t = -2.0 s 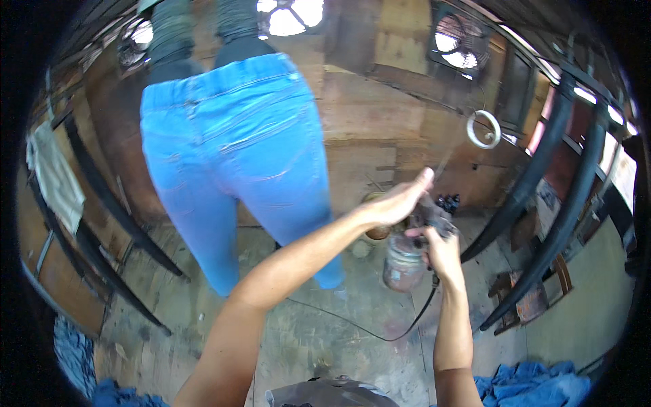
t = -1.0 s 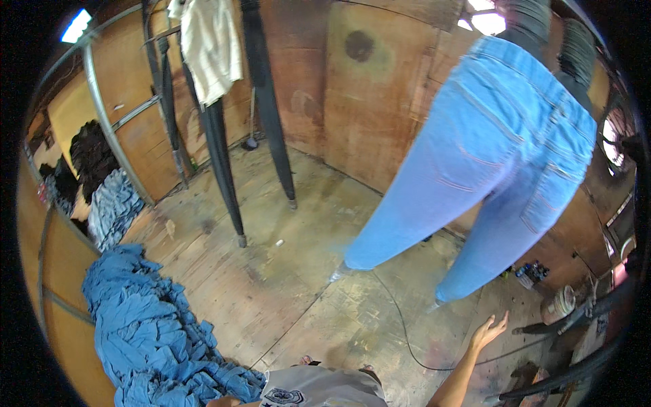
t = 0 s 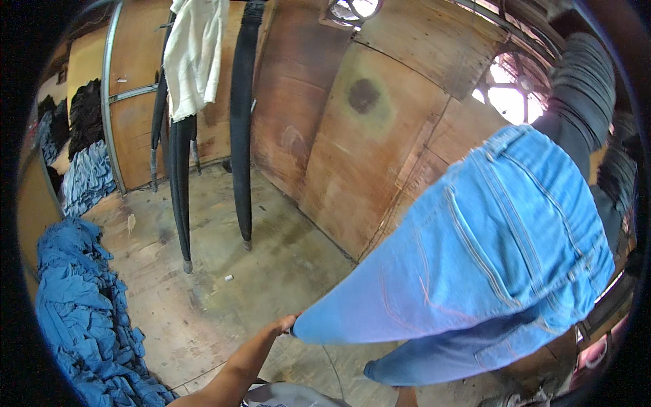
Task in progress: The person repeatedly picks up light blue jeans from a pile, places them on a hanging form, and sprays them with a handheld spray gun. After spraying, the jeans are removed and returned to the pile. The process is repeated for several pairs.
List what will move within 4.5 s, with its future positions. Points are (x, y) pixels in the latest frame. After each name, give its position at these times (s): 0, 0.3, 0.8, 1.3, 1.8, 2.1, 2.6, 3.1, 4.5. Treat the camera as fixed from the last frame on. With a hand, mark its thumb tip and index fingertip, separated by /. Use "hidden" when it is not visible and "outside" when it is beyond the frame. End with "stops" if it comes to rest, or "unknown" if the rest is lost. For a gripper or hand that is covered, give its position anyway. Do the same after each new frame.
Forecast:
light blue jeans: (488, 275) (485, 289) (498, 344) (495, 322) (482, 301) (469, 295) (460, 287) (464, 283) (463, 323)
black two-legged inflatable form: (580, 137) (603, 151) hidden (621, 199) (590, 152) stops
left hand: (303, 314)/(306, 316) (304, 319)/(297, 329) (298, 330)/(287, 334) (309, 311)/(300, 313) (293, 331)/(290, 335) (287, 331)/(285, 335) (282, 324)/(280, 328) (279, 319)/(272, 322) (317, 312)/(317, 315)
right hand: (406, 349)/(400, 347) (400, 348)/(395, 347) (375, 395)/(373, 396) outside outside outside outside outside (377, 394)/(376, 393)

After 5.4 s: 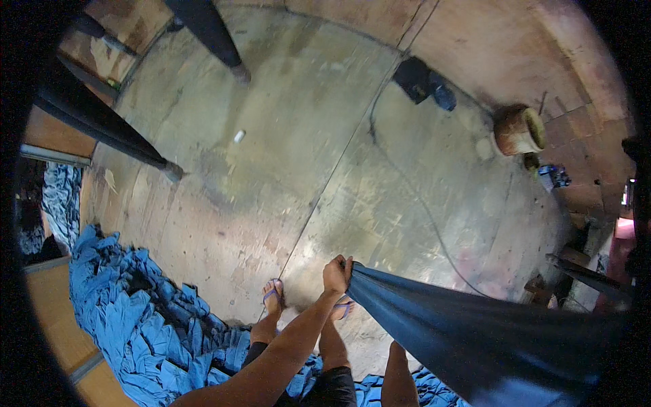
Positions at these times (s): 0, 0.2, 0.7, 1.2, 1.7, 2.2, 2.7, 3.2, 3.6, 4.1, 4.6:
light blue jeans: (488, 341) (462, 340) (280, 275) (298, 292) outside outside stops
left hand: (350, 256)/(344, 265) (301, 280)/(293, 282) (220, 315)/(214, 309) (252, 325)/(250, 308) outside (341, 312)/(336, 305) (400, 376)/(398, 369) outside outside outside outside
right hand: (376, 320)/(375, 319) (313, 334)/(313, 336) (312, 329)/(315, 331) (339, 397)/(325, 391) outside (228, 346)/(225, 339) outside outside outside outside outside

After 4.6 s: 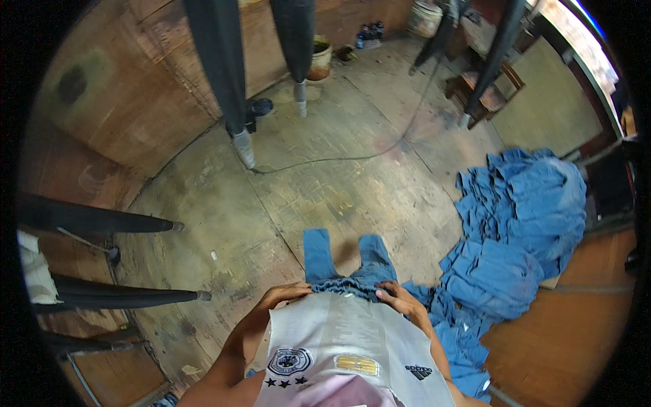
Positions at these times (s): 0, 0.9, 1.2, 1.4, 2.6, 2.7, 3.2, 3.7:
light blue jeans: (348, 273) (347, 235) (339, 223) (331, 225) (315, 237) (312, 240) (304, 184) (242, 49)
left hand: (313, 296)/(311, 294) (321, 239)/(323, 242) (315, 232)/(315, 238) (294, 251)/(293, 253) (313, 254)/(309, 255) (307, 249)/(305, 250) (255, 180)/(257, 181) (155, 34)/(159, 47)
right hand: (377, 298)/(379, 286) (360, 215)/(362, 217) (343, 190)/(342, 189) (320, 198)/(321, 197) (350, 201)/(351, 200) (352, 196)/(353, 196) (332, 134)/(330, 138) outside

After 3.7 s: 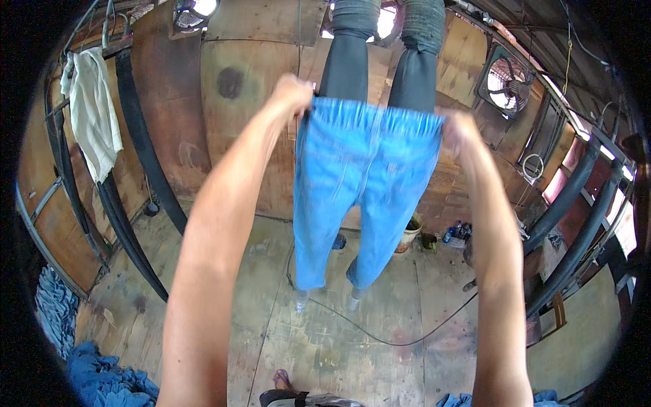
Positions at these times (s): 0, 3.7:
light blue jeans: (364, 178) (351, 190)
black two-legged inflatable form: (381, 71) (388, 84)
left hand: (314, 87)/(307, 104) (346, 37)/outside
right hand: (436, 111)/(437, 120) (467, 179)/(462, 159)

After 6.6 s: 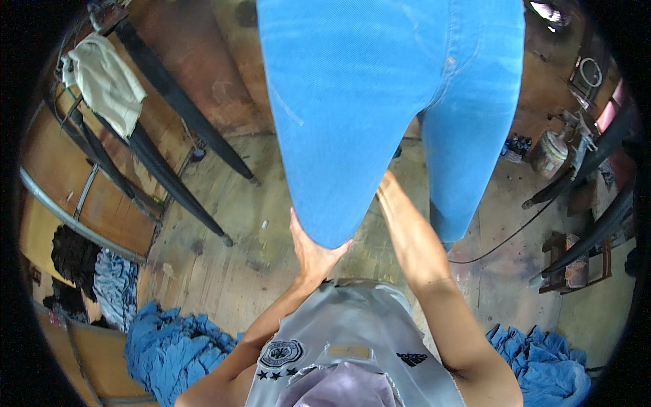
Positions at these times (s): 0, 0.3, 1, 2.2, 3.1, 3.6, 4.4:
metal spray gun with canister: (558, 148) (558, 148) (554, 145) (495, 237) (480, 204) (461, 240) (434, 227)
light blue jeans: (397, 86) (398, 83) (393, 52) (393, 96) (393, 84) (395, 77) (404, 75)
black two-legged inflatable form: outside outside outside (407, 80) (404, 68) (400, 66) (411, 65)
left hand: (350, 240)/(288, 209) (353, 232)/(297, 197) (351, 122)/(329, 99) outside outside outside outside
right hand: (377, 135)/(360, 137) (364, 140)/(347, 144) (567, 140)/(571, 142) (510, 202)/(499, 220) (497, 183)/(492, 173) (463, 200)/(464, 202) (439, 201)/(439, 192)

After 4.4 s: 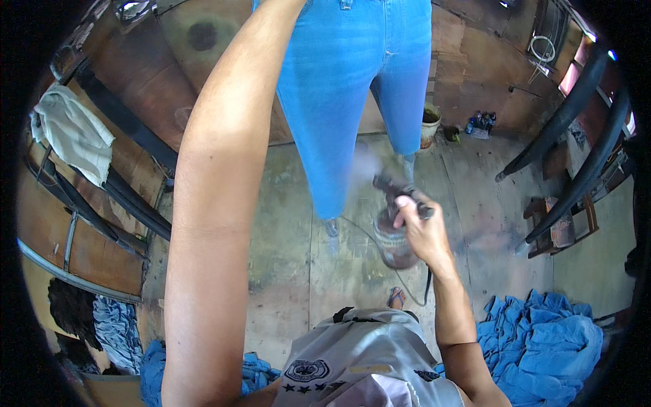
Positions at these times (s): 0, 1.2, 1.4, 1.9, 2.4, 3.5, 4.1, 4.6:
metal spray gun with canister: (398, 221) (442, 236) (469, 184) (472, 196) (476, 188) (429, 153) (438, 184) (431, 148)
light blue jeans: (351, 81) (350, 88) (331, 84) (355, 60) (361, 60) (333, 71) (351, 86) (328, 70)
black two-legged inflatable form: (356, 71) (347, 68) (326, 50) outside outside (334, 53) (355, 67) (330, 46)
right hand: (396, 197)/(397, 188) (447, 207)/(446, 200) (489, 175)/(481, 153) (484, 157)/(473, 150) (486, 156)/(478, 150) (486, 172)/(453, 145) (468, 194)/(453, 159) (499, 165)/(456, 125)

